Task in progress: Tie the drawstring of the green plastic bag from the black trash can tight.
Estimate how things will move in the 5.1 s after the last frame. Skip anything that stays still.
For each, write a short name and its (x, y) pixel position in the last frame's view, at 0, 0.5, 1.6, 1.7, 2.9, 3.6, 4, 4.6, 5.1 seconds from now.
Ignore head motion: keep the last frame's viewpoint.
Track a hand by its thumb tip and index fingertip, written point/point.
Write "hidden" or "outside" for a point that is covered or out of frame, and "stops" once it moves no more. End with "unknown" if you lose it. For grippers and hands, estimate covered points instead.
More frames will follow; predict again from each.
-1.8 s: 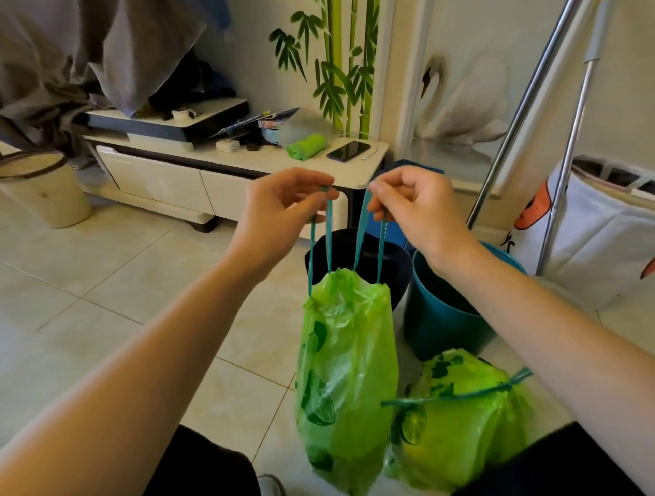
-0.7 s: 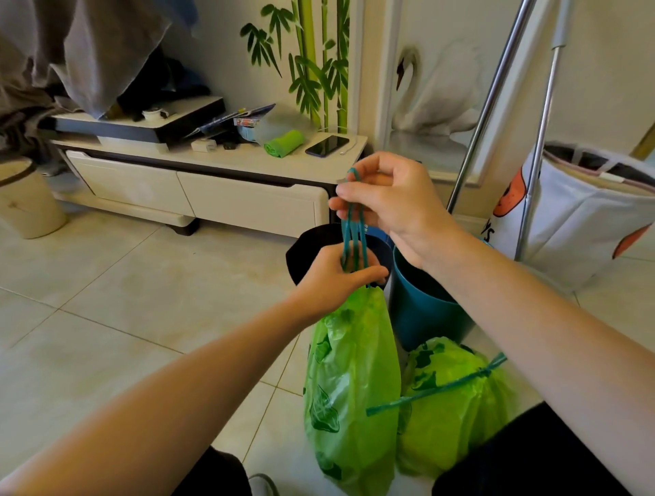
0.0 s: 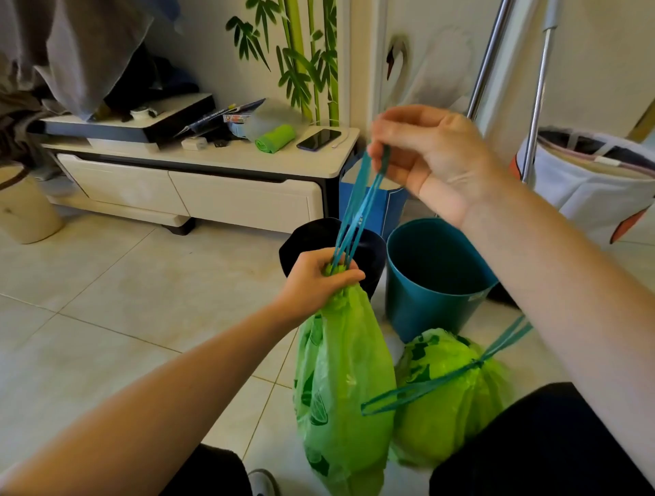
tall green plastic bag: (344, 387) (331, 402) (339, 386) (340, 387) (334, 405) (335, 404) (331, 396) (336, 403) (335, 402)
left hand: (362, 275)/(355, 277) (363, 305)/(340, 305) (334, 258)/(341, 277) (329, 262)/(339, 277) (328, 301)/(329, 310) (333, 284)/(335, 307) (314, 274)/(329, 283) (324, 296)/(331, 297) (317, 297)/(322, 293)
right hand: (371, 134)/(375, 125) (408, 149)/(416, 144) (339, 244)/(337, 255) (339, 253)/(341, 261) (348, 251)/(342, 253) (334, 285)/(338, 297) (367, 265)/(367, 284) (327, 309)/(322, 300) (321, 298)/(317, 294)

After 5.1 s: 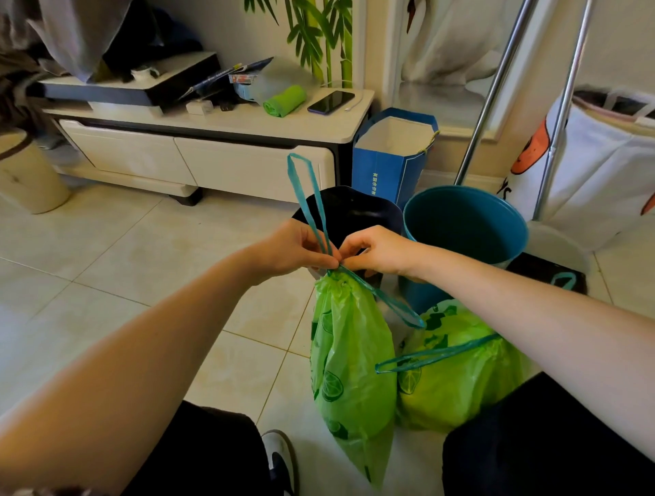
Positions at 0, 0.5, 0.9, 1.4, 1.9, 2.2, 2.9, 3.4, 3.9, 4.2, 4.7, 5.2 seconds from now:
tall green plastic bag: (353, 368) (353, 372) (351, 372) (349, 372) (350, 373) (349, 373) (347, 372) (346, 372) (349, 373) (352, 370) (349, 363) (357, 353)
left hand: (335, 263)/(339, 259) (335, 267)/(334, 256) (326, 261)/(326, 258) (334, 264)/(327, 258) (340, 270)/(334, 262) (335, 271)/(330, 264) (332, 261)/(325, 258) (330, 268)/(324, 263) (334, 248)/(332, 264) (278, 210)/(264, 220) (306, 157)/(324, 170) (341, 158)/(363, 190)
right hand: (338, 264)/(334, 260) (341, 267)/(337, 262) (341, 256)/(334, 253) (338, 259)/(333, 259) (342, 260)/(346, 256) (342, 245)/(333, 234) (334, 251)/(336, 246) (375, 211)/(364, 226) (388, 176)/(393, 189) (404, 198)/(397, 205) (386, 153)/(367, 139) (360, 181)/(349, 195)

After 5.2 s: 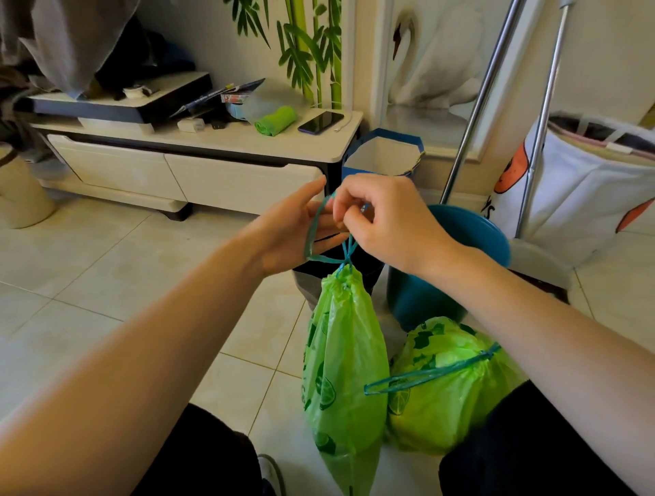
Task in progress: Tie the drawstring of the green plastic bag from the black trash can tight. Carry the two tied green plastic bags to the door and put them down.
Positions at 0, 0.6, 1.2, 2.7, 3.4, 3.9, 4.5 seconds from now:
tall green plastic bag: (345, 376) (351, 372) (358, 385) (364, 333) (456, 213) hidden hidden
round green plastic bag: (450, 385) (450, 385) (457, 391) (451, 338) (498, 248) outside hidden
left hand: (330, 182)/(351, 214) (359, 197)/(372, 192) (386, 207)/(393, 203) (406, 210)/(403, 215) (486, 196)/(488, 183) unknown
right hand: (347, 206)/(336, 219) (432, 238)/(414, 250) (518, 334)/(523, 328) (451, 208)/(447, 222) (525, 211)/(566, 213) unknown

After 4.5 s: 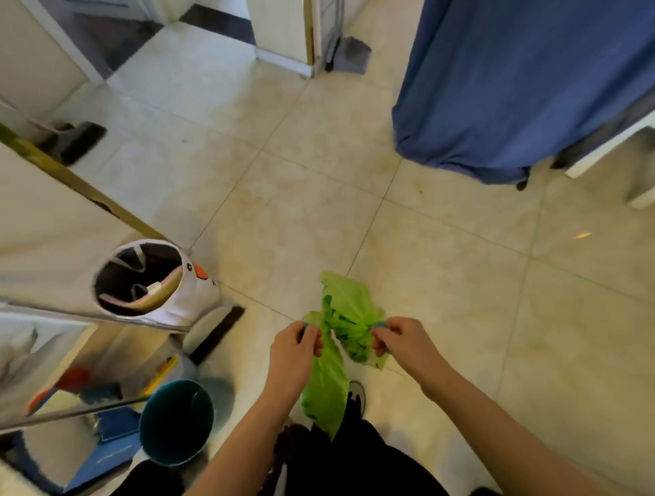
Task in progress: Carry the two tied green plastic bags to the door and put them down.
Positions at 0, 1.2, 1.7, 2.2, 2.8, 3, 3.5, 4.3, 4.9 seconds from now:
tall green plastic bag: (324, 380) outside outside outside outside outside outside outside outside
round green plastic bag: (352, 315) outside outside outside outside outside outside outside outside
left hand: (311, 326)/(321, 341) outside outside outside outside outside outside outside outside
right hand: (376, 331)/(372, 344) outside outside outside outside outside outside outside unknown

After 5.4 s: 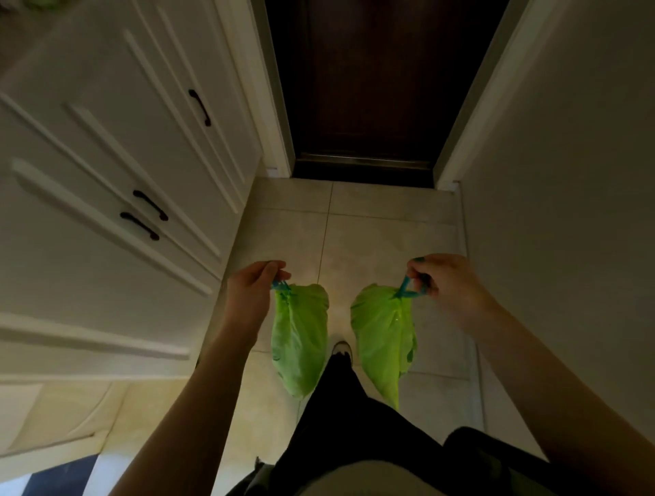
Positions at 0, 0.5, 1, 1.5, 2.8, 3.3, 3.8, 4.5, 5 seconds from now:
tall green plastic bag: (300, 335) (323, 190) (333, 107) (308, 87) (292, 116) (282, 127) (274, 122) (272, 120) (278, 127)
round green plastic bag: (385, 335) (383, 173) (377, 91) (340, 65) (306, 91) (302, 113) (295, 113) stops
left hand: (272, 266)/(286, 266) (302, 140)/(313, 137) (294, 80)/(302, 80) (276, 72)/(281, 72) (270, 120)/(273, 123) (255, 118)/(261, 121) (248, 108)/(251, 111) (251, 106)/(250, 107) (263, 117)/(263, 121)
right hand: (411, 265)/(407, 270) (405, 126)/(400, 129) (375, 60)/(375, 60) (350, 41)/(343, 43) (311, 81)/(309, 78) (295, 93)/(296, 98) (281, 89)/(280, 87) (279, 87)/(278, 87) (286, 97)/(284, 93)

